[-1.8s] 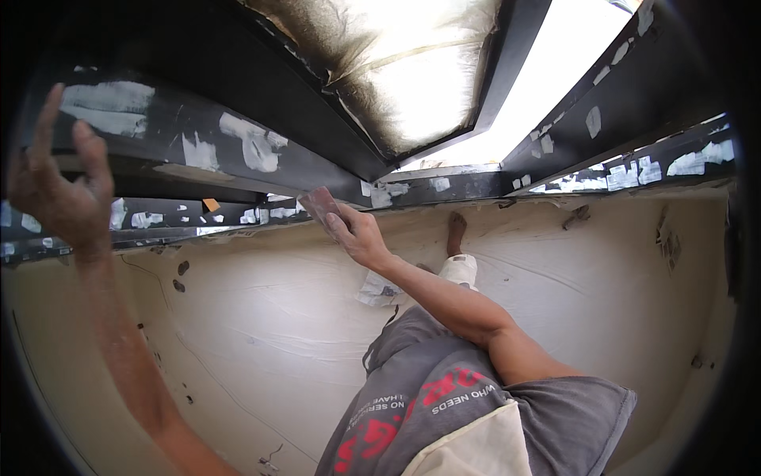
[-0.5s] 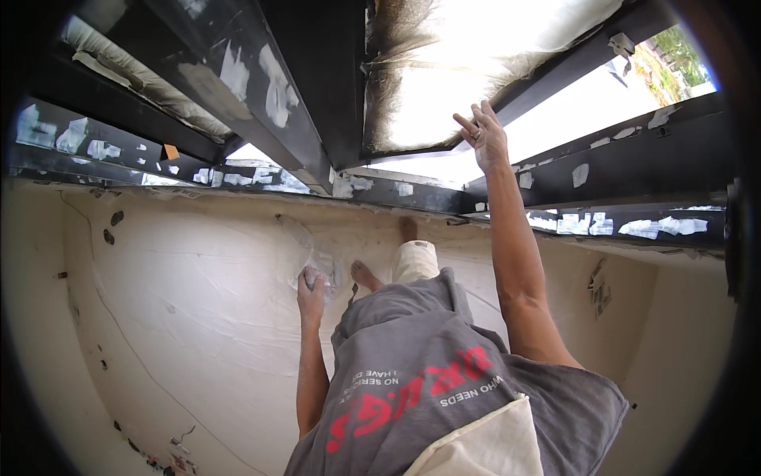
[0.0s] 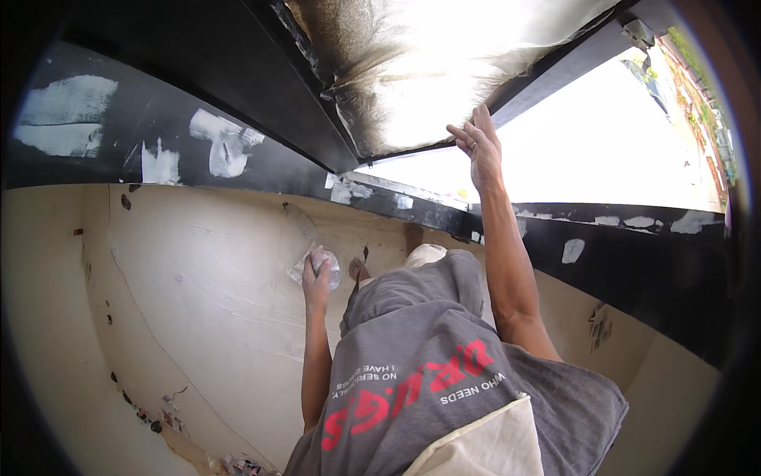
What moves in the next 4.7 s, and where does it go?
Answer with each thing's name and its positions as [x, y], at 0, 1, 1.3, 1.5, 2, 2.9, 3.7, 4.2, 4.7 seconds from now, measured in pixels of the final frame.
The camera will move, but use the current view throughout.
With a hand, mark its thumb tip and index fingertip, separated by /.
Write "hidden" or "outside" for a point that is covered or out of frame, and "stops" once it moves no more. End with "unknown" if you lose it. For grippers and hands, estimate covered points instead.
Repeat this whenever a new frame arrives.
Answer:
gray sandpaper sheet: [326, 269] [345, 286] [343, 301] [332, 258] [348, 164] [323, 176] [340, 174] [366, 201] [360, 200]
black window sash with plastic-covered pane: [428, 59] [396, 68] [388, 66] [388, 66] [387, 93] [316, 121] [329, 122] [326, 116] [326, 116]
stack of orange plastic spreaders: hidden [464, 191] [464, 191] [464, 191] [464, 191] [469, 199] [385, 169] [373, 176] [364, 177]
left hand: [326, 262]/[321, 250] [343, 276]/[332, 268] [341, 294]/[331, 282] [338, 262]/[329, 237] [340, 162]/[348, 139] [323, 173]/[311, 160] [337, 170]/[333, 156] [367, 186]/[357, 189] [358, 183]/[354, 186]
right hand: [470, 125]/[481, 107] [444, 112]/[442, 103] [438, 240]/[437, 237] [441, 234]/[441, 231] [441, 177]/[441, 175] [464, 203]/[477, 199] [385, 163]/[384, 168] [374, 181]/[379, 178] [370, 172]/[370, 169]

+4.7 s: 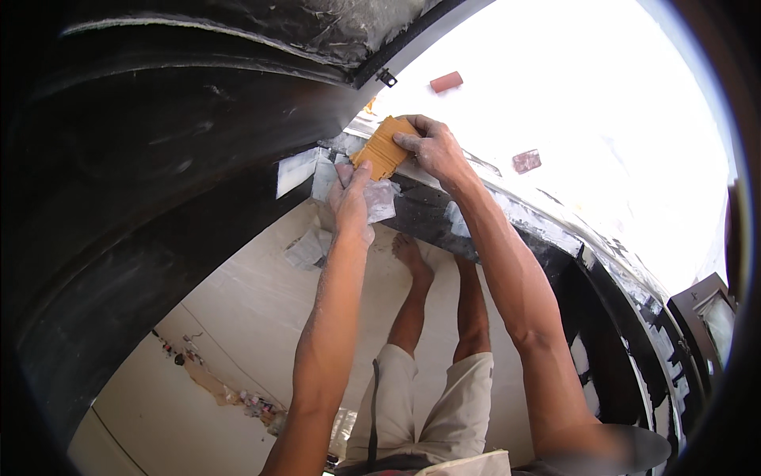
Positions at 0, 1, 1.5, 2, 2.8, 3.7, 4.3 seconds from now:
gray sandpaper sheet: [373, 196] [357, 177] [364, 163] [380, 240] [371, 292] [370, 387] hidden
stack of orange plastic spreaders: [384, 148] [356, 136] [358, 128] [359, 127] [356, 126] [335, 146] [335, 146]
left hand: [368, 162]/[365, 161] [332, 149]/[327, 153] [340, 133]/[330, 143] [365, 209]/[368, 208] [366, 268]/[367, 264] [338, 387]/[344, 354] outside/[172, 463]
right hand: [399, 137]/[400, 125] [362, 124]/[377, 137] [362, 116]/[367, 128] [372, 113]/[389, 116] [371, 117]/[387, 125] [362, 411]/[368, 372] unknown

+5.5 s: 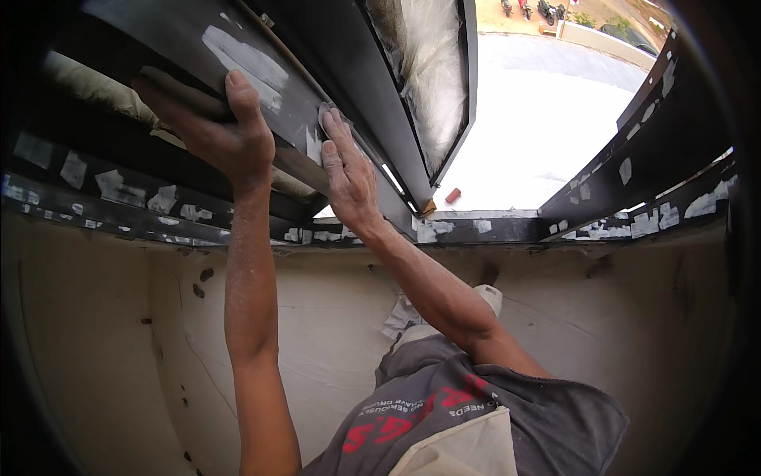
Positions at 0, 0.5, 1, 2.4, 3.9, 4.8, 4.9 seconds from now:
gray sandpaper sheet: [328, 121] [363, 158] [337, 125] [352, 143] [346, 139] [332, 124] [329, 125]
right hand: [334, 148]/[334, 119] [358, 168]/[357, 146] [338, 148]/[338, 124] [358, 156]/[355, 138] [352, 163]/[350, 143] [336, 146]/[337, 125] [338, 152]/[337, 128]

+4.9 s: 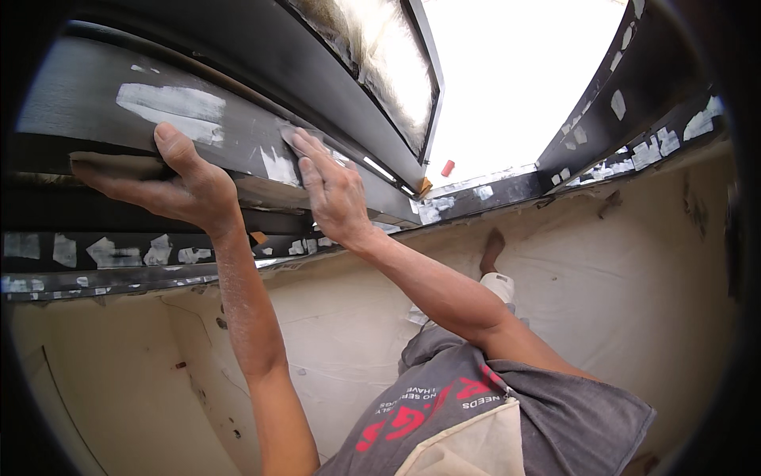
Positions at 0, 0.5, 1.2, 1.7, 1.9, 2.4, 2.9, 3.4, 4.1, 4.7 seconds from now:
gray sandpaper sheet: [290, 136] [336, 152] [310, 137] [317, 142] [295, 127] [336, 152] [334, 152] [365, 167] [354, 161] [347, 158]
right hand: [306, 162]/[300, 136] [332, 168]/[330, 148] [310, 158]/[306, 137] [326, 166]/[322, 149] [296, 149]/[296, 129] [341, 170]/[338, 153] [338, 171]/[335, 149] [365, 174]/[362, 162] [357, 175]/[351, 159] [354, 177]/[349, 162]

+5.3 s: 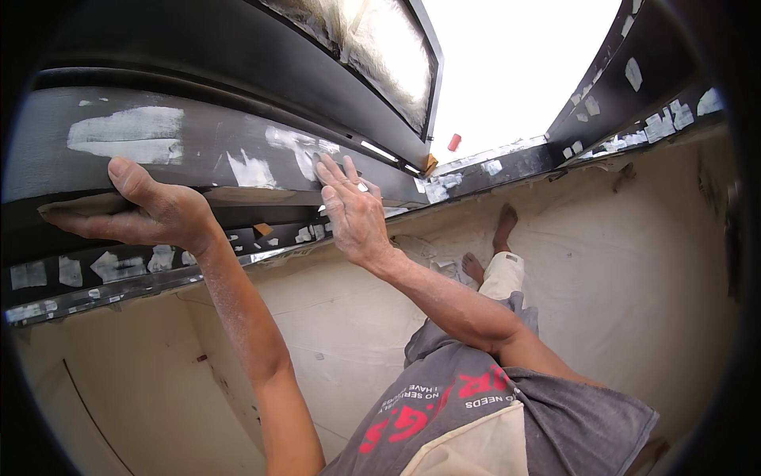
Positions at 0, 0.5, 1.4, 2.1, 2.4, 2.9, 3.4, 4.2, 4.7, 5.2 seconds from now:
gray sandpaper sheet: [322, 163] [334, 165] [308, 159] [345, 163] [349, 167] [330, 164] [274, 172] [374, 177] [347, 164] [378, 166]
left hand: [124, 160]/[56, 204] [125, 158]/[55, 202] [124, 157]/[57, 202] [127, 156]/[56, 201] [125, 152]/[54, 200] [124, 162]/[56, 205] [119, 159]/[50, 207] [117, 162]/[51, 216] [109, 213]/[65, 214] [103, 218]/[109, 186]
right hand: [328, 192]/[321, 168] [336, 186]/[330, 166] [324, 186]/[314, 160] [343, 179]/[340, 160] [350, 182]/[347, 162] [328, 189]/[325, 163] [262, 218]/[258, 169] [351, 186]/[362, 165] [324, 195]/[337, 155] [363, 174]/[368, 154]

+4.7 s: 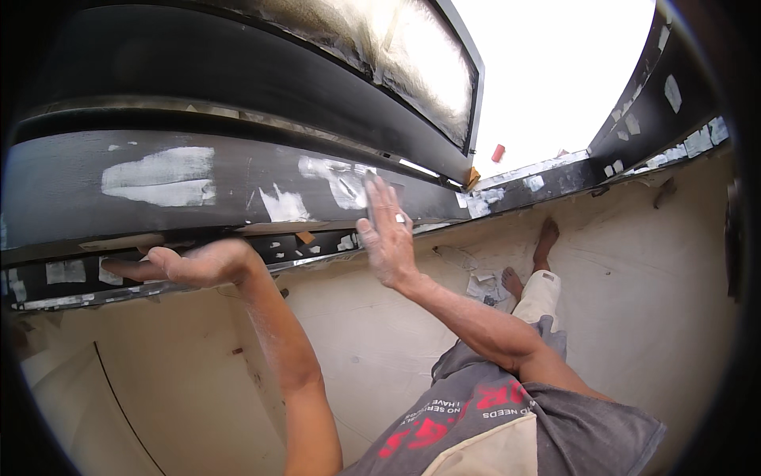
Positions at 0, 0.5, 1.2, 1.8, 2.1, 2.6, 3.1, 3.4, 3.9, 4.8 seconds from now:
gray sandpaper sheet: [380, 193] [414, 190] [429, 206] [457, 220] [505, 223] [499, 204] [315, 198] [361, 198] [339, 195] [284, 193]
left hand: [148, 254]/[106, 246] [143, 249]/[148, 214] [213, 189]/[170, 156] [418, 246]/[408, 213] [343, 228]/[321, 176] [395, 225]/[380, 189] [500, 395]/[489, 385] [494, 398]/[487, 391] [502, 373]/[496, 366] [435, 208]/[382, 224]
right hand: [357, 224]/[371, 183] [398, 198]/[404, 176] [414, 206]/[422, 194] [454, 219]/[450, 209] [507, 209]/[506, 211] [504, 187]/[494, 191] [331, 242]/[305, 209] [369, 233]/[346, 205] [355, 232]/[323, 210] [301, 231]/[251, 196]

